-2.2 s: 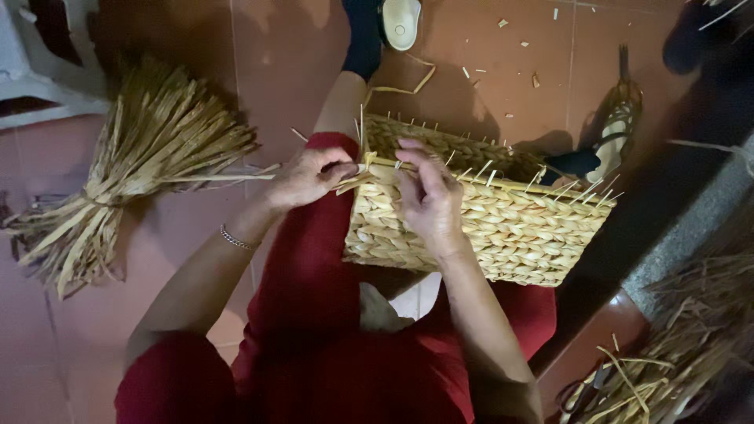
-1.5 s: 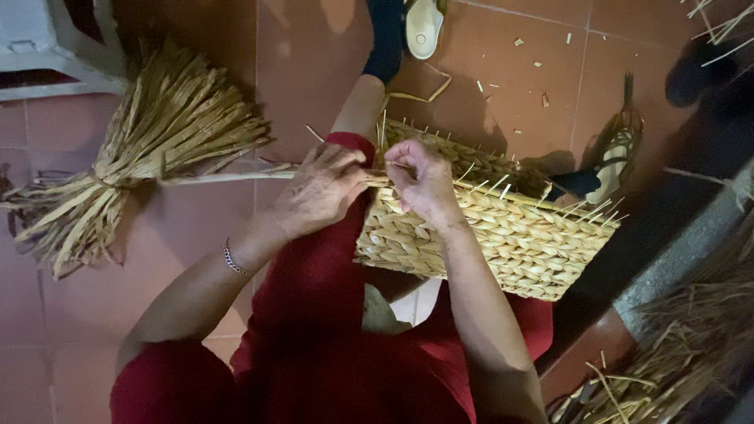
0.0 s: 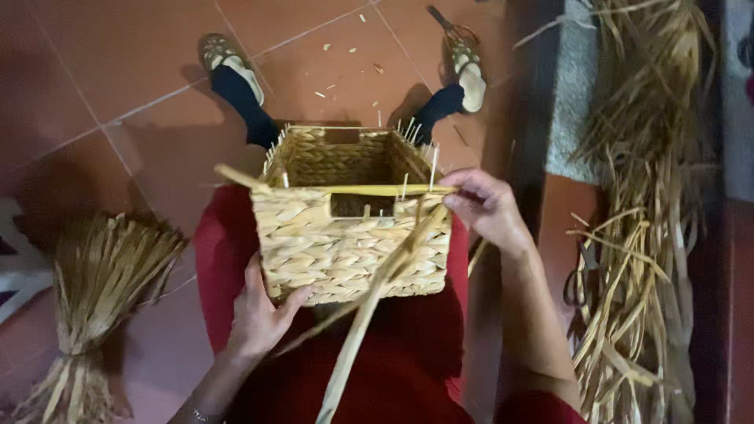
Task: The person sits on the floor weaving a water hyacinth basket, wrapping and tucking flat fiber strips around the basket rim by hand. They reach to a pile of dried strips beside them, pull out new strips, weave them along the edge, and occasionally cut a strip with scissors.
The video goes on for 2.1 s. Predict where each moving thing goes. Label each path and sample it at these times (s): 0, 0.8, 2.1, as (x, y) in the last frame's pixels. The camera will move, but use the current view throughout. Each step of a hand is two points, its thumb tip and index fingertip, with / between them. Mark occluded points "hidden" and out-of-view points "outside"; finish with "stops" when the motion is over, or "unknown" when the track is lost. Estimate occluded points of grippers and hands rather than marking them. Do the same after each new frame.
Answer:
woven water hyacinth basket: (351, 218) (362, 222) (373, 235)
wide flat pale fiber strip: (368, 306) (382, 302) (415, 340)
left hand: (310, 285)/(261, 245) (424, 212)/(432, 181) (372, 218)/(372, 212)
right hand: (447, 200)/(446, 186) (451, 210)/(456, 205) (447, 226)/(456, 226)

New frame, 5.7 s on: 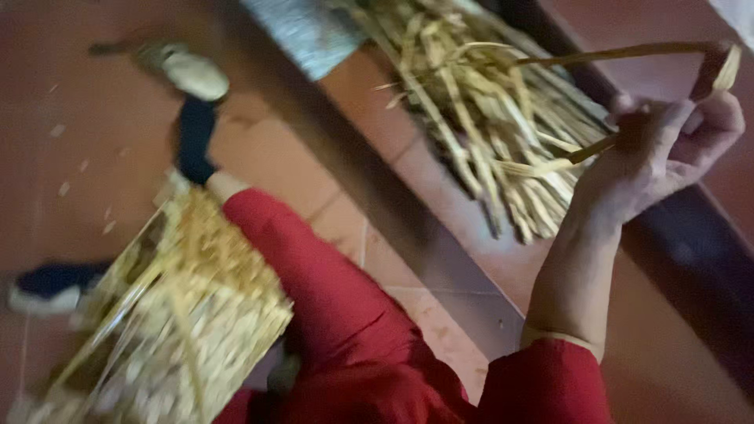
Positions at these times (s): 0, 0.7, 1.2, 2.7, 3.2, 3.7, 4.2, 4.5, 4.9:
woven water hyacinth basket: hidden (119, 332) (119, 332) (140, 318) (138, 318) (144, 313) (155, 304) stops
wide flat pale fiber strip: (183, 330) (183, 330) (183, 330) (183, 330) outside outside outside outside (131, 401)
narrow brown fiber strip: (660, 49) outside (125, 351) (97, 379) (70, 399) (91, 345) (87, 375) (89, 374) (108, 348)
right hand: (683, 108)/(697, 102) outside (202, 289)/(183, 282) (174, 245)/(165, 225) (201, 252)/(153, 264) (186, 276)/(160, 271) (189, 280)/(169, 278) (178, 280)/(144, 272) (187, 282)/(144, 281)

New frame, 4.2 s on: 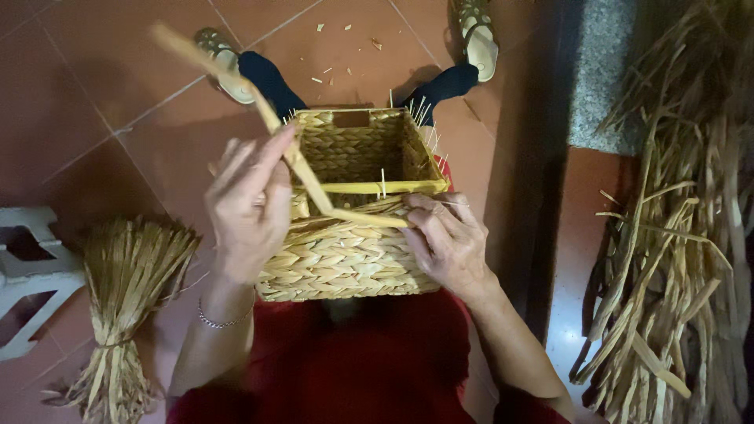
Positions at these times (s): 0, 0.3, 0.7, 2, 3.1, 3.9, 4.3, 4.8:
wide flat pale fiber strip: (283, 141) (242, 139) (351, 286) (347, 300) (388, 186) (365, 177) (400, 200) (390, 199)
narrow brown fiber strip: (312, 224) (318, 227) (342, 222) (304, 233) stops
left hand: (271, 166)/(275, 133) (222, 124)/(209, 100) (313, 196)/(321, 185) (372, 177)/(389, 173) (359, 124)/(357, 122) (367, 152)/(374, 146) (371, 193)/(368, 196) (342, 182)/(333, 193)
right hand: (406, 223)/(413, 215) (403, 216)/(408, 197) (405, 224)/(398, 201) (393, 225)/(404, 195) (425, 211)/(449, 225) (437, 216)/(474, 177) (422, 204)/(427, 173) (427, 202)/(445, 166)

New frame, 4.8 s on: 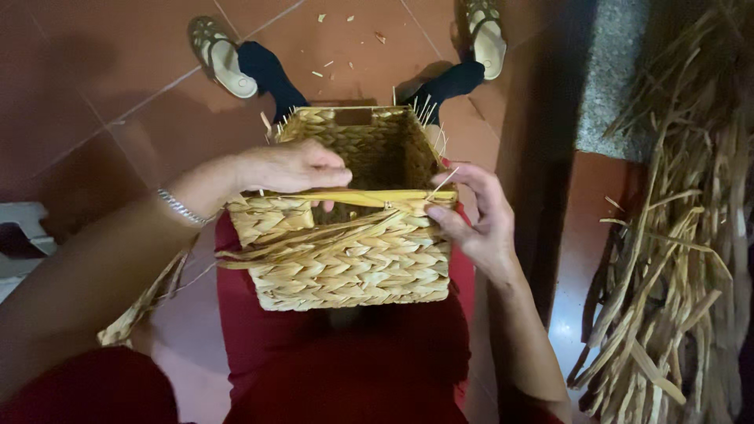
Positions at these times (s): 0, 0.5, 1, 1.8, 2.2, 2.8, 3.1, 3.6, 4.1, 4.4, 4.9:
wide flat pale fiber strip: (395, 208) (281, 167) (360, 230) (430, 212) (437, 196) (439, 195) (435, 229) (408, 250) (415, 287) stops
narrow brown fiber strip: (306, 240) (306, 240) (286, 247) (251, 258) (250, 248) (247, 232) (224, 228) (170, 201) (320, 223) (320, 227) hidden
left hand: (345, 188)/(335, 198) (330, 200)/(345, 182) (337, 247)/(334, 230) (376, 268)/(362, 236) (348, 219)/(354, 211) (351, 209)/(357, 194) (368, 202)/(369, 189) (381, 198)/(408, 170) (404, 183)/(414, 148) (414, 188)/(422, 166) (419, 187)/(420, 174)
right hand: (433, 211)/(453, 176) (491, 226)/(497, 215) (460, 248)/(462, 240) (466, 222)/(484, 208) (466, 187)/(481, 192) (464, 194)/(476, 195) (459, 249)/(458, 246) (412, 277)/(424, 263) (420, 230)/(416, 200) (416, 231)/(415, 208) (414, 232)/(410, 213)

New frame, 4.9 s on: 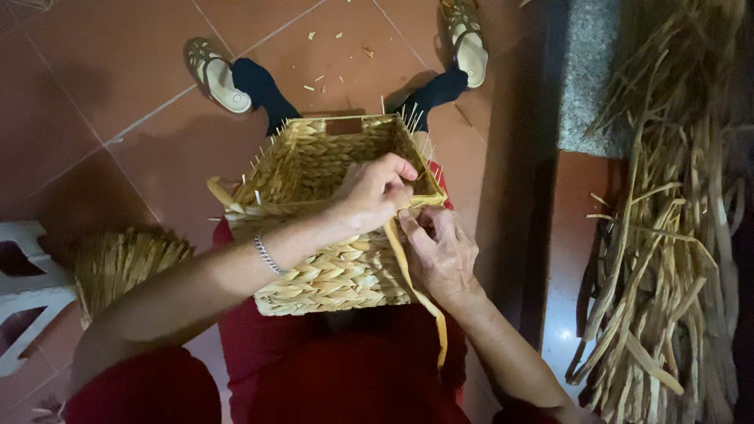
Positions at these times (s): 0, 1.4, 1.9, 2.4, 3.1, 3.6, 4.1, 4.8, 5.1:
wide flat pale fiber strip: (416, 292) (416, 292) (416, 292) (416, 292) (416, 292) (416, 292) (416, 292) (401, 289) (398, 291)
narrow brown fiber strip: hidden (323, 222) (314, 224) (309, 231) (313, 222) (333, 224) (543, 229) (421, 215) (421, 219)
left hand: (409, 188)/(410, 177) (291, 201)/(287, 188) (278, 193)/(283, 182) (275, 194)/(285, 185) (279, 192)/(288, 186) (283, 197)/(290, 189) (286, 201)/(288, 190) (394, 190)/(383, 195) (395, 190)/(378, 198)
right hand: (406, 232)/(401, 212) (393, 212)/(397, 202) (405, 203)/(399, 201) (411, 211)/(412, 191) (417, 219)/(420, 210) (440, 267)/(442, 254) (656, 275)/(664, 258) (437, 223)/(446, 218) (441, 230)/(446, 226)

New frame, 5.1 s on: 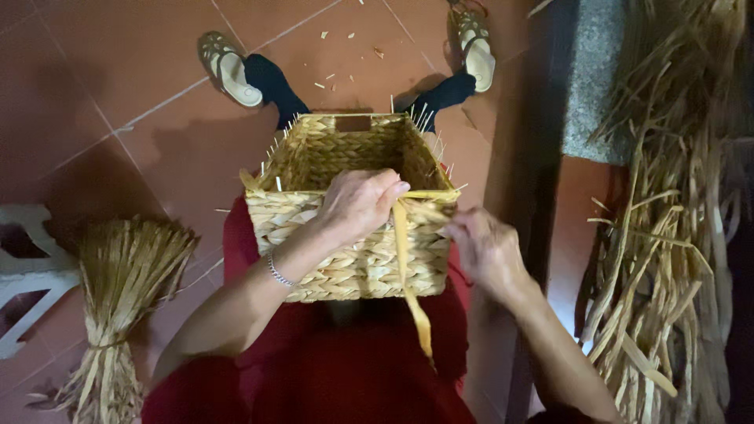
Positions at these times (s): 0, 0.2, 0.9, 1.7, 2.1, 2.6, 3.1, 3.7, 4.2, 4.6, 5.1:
wide flat pale fiber strip: (405, 283) (407, 282) (428, 196) (457, 195) (477, 202) (464, 211) (467, 210) (467, 210) (485, 216) (470, 217) (492, 241)
narrow brown fiber strip: (431, 213) (434, 211) (453, 227) (453, 227) (453, 227) (446, 225) (470, 238) (517, 245) (436, 184) (430, 154) (410, 163)
left hand: (406, 185)/(388, 193) (405, 181)/(388, 185) (398, 188)/(394, 166) (432, 207)/(431, 187) (407, 219)/(406, 215) (424, 183)/(423, 172) (421, 194)/(426, 171) (420, 201)/(419, 199) (417, 213)/(424, 207) (392, 167)/(411, 171) (412, 211)/(430, 206)
right hand: (448, 226)/(454, 222) (456, 230)/(470, 225) (457, 195)/(475, 192) (472, 188)/(480, 180) (438, 198)/(467, 191) (455, 213)/(474, 211) (505, 263)/(502, 251) (574, 246)/(577, 244) (426, 235)/(432, 216) (428, 235)/(433, 214) (420, 241)/(432, 211)

